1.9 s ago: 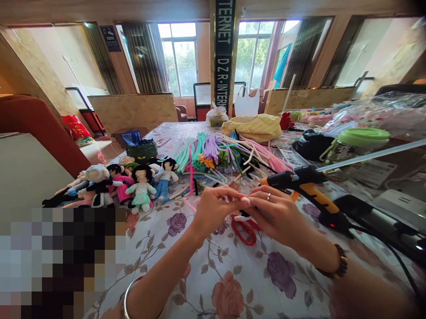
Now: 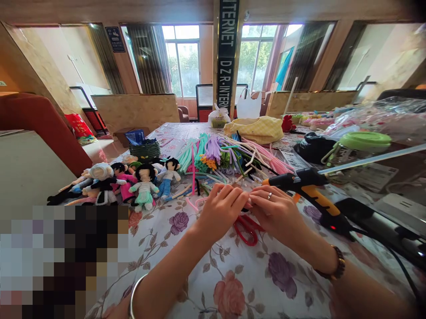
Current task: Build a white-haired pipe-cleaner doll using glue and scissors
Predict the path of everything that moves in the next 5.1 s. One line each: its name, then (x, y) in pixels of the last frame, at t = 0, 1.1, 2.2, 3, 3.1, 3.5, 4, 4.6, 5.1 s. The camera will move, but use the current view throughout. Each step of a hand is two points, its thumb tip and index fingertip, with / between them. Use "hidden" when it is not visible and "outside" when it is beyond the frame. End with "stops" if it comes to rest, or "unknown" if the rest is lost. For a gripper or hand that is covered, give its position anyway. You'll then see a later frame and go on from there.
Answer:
white-haired pipe-cleaner doll: (248, 207) (247, 208) (244, 208) hidden hidden hidden (249, 204) (251, 186) (247, 185)
left hand: (247, 201)/(245, 200) (246, 200)/(245, 208) (245, 203)/(255, 200) (245, 200)/(254, 206) (242, 202)/(252, 207) (240, 208)/(250, 217) (248, 203)/(254, 194) (222, 173)/(239, 190) (242, 193)/(244, 185)
right hand: (249, 200)/(245, 205) (249, 203)/(244, 207) (248, 202)/(243, 202) (251, 203)/(242, 204) (252, 204)/(242, 205) (251, 206)/(242, 209) (252, 201)/(245, 202) (259, 197)/(252, 198) (260, 194)/(251, 196)

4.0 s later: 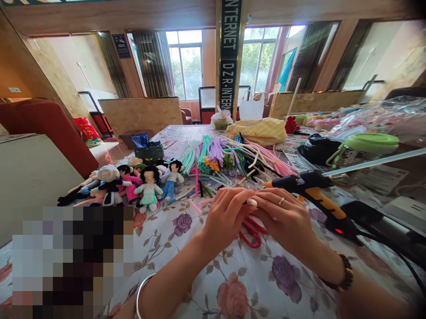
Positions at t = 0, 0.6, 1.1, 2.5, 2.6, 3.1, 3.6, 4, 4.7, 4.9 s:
white-haired pipe-cleaner doll: (252, 206) (254, 188) (250, 188) (222, 176) (207, 172) (182, 170) (176, 164) (178, 163) (191, 163) (203, 163)
left hand: (251, 206)/(257, 196) (225, 175)/(241, 192) (245, 195)/(247, 187) (227, 188)/(219, 185) (218, 181)/(210, 181) (193, 175)/(187, 178) (187, 170)/(181, 171) (189, 170)/(183, 171) (197, 172)/(191, 169) (210, 174)/(205, 170)
right hand: (255, 203)/(248, 204) (263, 199)/(255, 200) (263, 197)/(254, 198) (272, 179)/(260, 187) (268, 180)/(265, 195) (260, 186)/(258, 187) (257, 183)/(262, 186) (235, 179)/(237, 184) (225, 175)/(223, 174) (237, 174)/(231, 163)

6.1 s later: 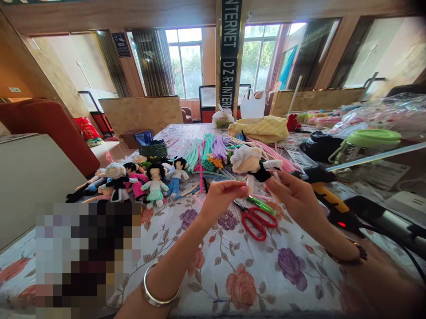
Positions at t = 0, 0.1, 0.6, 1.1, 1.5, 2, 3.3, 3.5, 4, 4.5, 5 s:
white-haired pipe-cleaner doll: (260, 170) (259, 171) (250, 190) (247, 193) (241, 198) (245, 184) (242, 182) (240, 183) (237, 182) (241, 183) (248, 181)
short white pipe-cleaner piece: hidden hidden hidden hidden hidden (274, 190) hidden hidden hidden (285, 201) (278, 181)
left hand: (250, 189)/(249, 186) (250, 187)/(249, 190) (253, 192)/(236, 164) (253, 193)/(235, 159) (252, 196)/(236, 162) (244, 181)/(235, 163) (255, 188)/(255, 190) (254, 193)/(247, 190) (248, 194)/(245, 188) (258, 198)/(247, 192) (259, 194)/(256, 190)
right hand: (266, 181)/(267, 187) (265, 181)/(265, 185) (259, 196)/(264, 205) (255, 195)/(260, 206) (260, 189)/(262, 207) (257, 193)/(262, 207) (255, 194)/(253, 197) (253, 196)/(252, 198) (265, 189)/(265, 197) (264, 192)/(270, 201) (265, 182)/(266, 171)

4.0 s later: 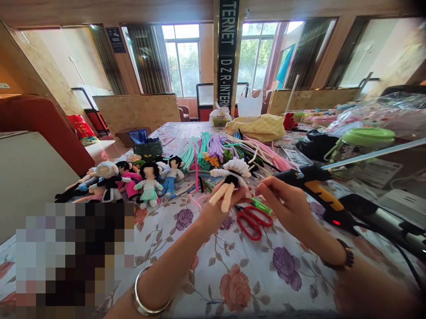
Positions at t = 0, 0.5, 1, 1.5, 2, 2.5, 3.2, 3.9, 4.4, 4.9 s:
white-haired pipe-cleaner doll: (232, 181) (236, 182) (243, 180) (252, 182) (256, 182) (256, 183) (258, 182) (258, 182) (251, 185) (238, 173)
short white pipe-cleaner piece: hidden (280, 200) (274, 180) (281, 185) (286, 192) (287, 193) (288, 191) (288, 190) hidden hidden
left hand: (244, 193)/(240, 187) (252, 198)/(242, 191) (254, 194)/(251, 190) (254, 198)/(256, 200) (255, 193)/(251, 191) (255, 197)/(252, 192) (258, 197)/(254, 186) (255, 198)/(257, 204) (257, 203)/(251, 200) (247, 189)/(243, 185)
right hand: (260, 188)/(260, 196) (259, 191)/(265, 200) (260, 181)/(261, 169) (257, 186)/(254, 178) (257, 187)/(257, 189) (260, 188)/(253, 189) (259, 187)/(254, 185) (261, 187)/(266, 192) (287, 180)/(278, 165) (272, 181)/(269, 186)

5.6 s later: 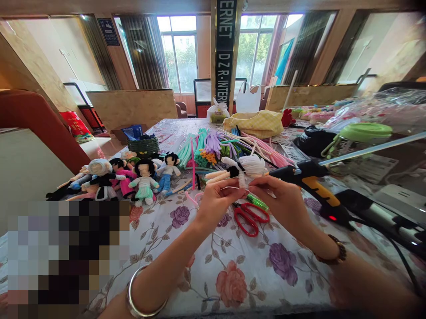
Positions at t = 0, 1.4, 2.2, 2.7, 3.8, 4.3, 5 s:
white-haired pipe-cleaner doll: (237, 171) (240, 172) (254, 180) (244, 172) (224, 164) (221, 164) (218, 163)
black and orange glue gun: (307, 176) (307, 176) (307, 176) (307, 176) (307, 176) (298, 176) (272, 176)
left hand: (252, 191)/(249, 183) (250, 189)/(248, 189) (255, 203)/(251, 206) (252, 191)/(251, 187) (237, 180)/(234, 171) (235, 179)/(230, 170) (231, 178)/(228, 170)

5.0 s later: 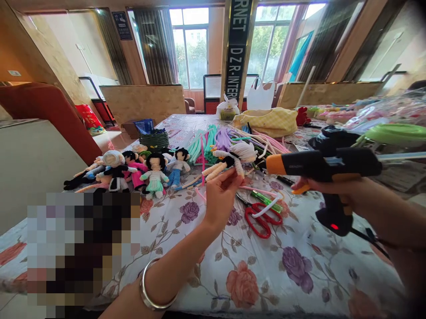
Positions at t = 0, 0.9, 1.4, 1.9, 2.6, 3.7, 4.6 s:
right hand: (305, 179)/(299, 182) (291, 193)/(294, 191) (292, 194)/(297, 192) (291, 193)/(297, 194) (290, 193)/(299, 198) (292, 192)/(300, 198) (303, 186)/(305, 182)

